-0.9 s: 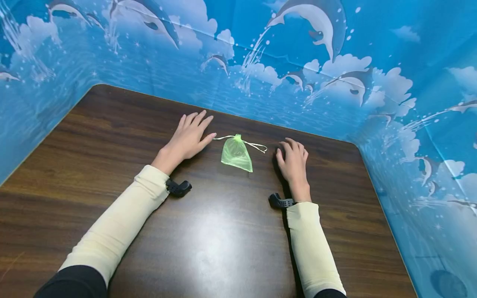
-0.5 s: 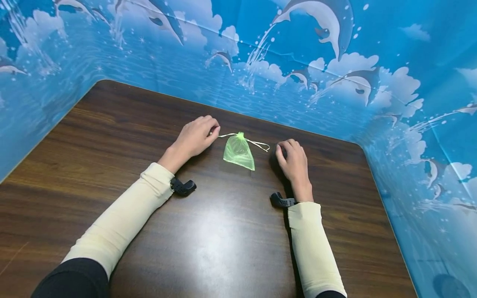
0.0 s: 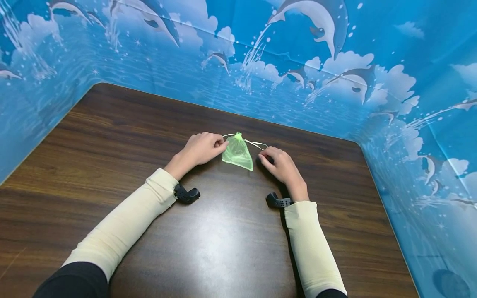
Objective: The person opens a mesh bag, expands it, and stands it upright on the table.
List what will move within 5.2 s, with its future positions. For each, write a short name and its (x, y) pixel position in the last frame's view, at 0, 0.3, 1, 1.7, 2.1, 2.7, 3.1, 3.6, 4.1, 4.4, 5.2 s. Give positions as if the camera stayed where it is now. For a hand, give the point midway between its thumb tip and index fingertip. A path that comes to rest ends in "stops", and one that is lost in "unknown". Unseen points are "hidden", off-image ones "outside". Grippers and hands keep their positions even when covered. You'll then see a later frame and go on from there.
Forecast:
green mesh drawstring bag: (237, 152) (239, 153) (240, 153) (238, 163) (241, 163) (239, 169) (236, 172) (238, 172) (237, 171) (239, 170) (236, 174)
left hand: (218, 147) (219, 149) (225, 150) (226, 150) (224, 152) (227, 152) (225, 155) (224, 156) (223, 156) (222, 156) (229, 155)

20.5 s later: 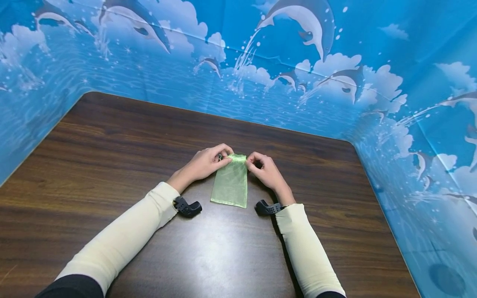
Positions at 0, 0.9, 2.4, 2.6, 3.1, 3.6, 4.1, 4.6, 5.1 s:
green mesh drawstring bag: (231, 181) (227, 185) (221, 189) (220, 188) (228, 191) (235, 193) (233, 194) (227, 193) (226, 192)

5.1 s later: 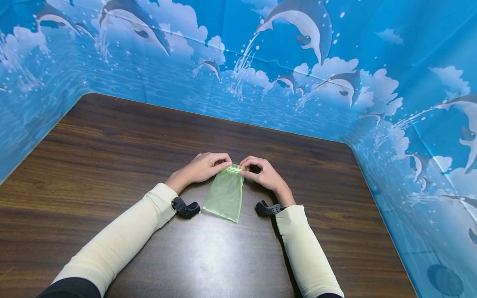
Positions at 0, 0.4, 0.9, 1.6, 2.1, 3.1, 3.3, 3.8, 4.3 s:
green mesh drawstring bag: (225, 194) (226, 194) (226, 194) (235, 195) (230, 198) (238, 195) (231, 195) (237, 195) (237, 195)
right hand: (235, 173) (235, 172) (237, 171) (235, 171) (238, 173) (243, 171) (240, 173) (245, 171) (244, 171)

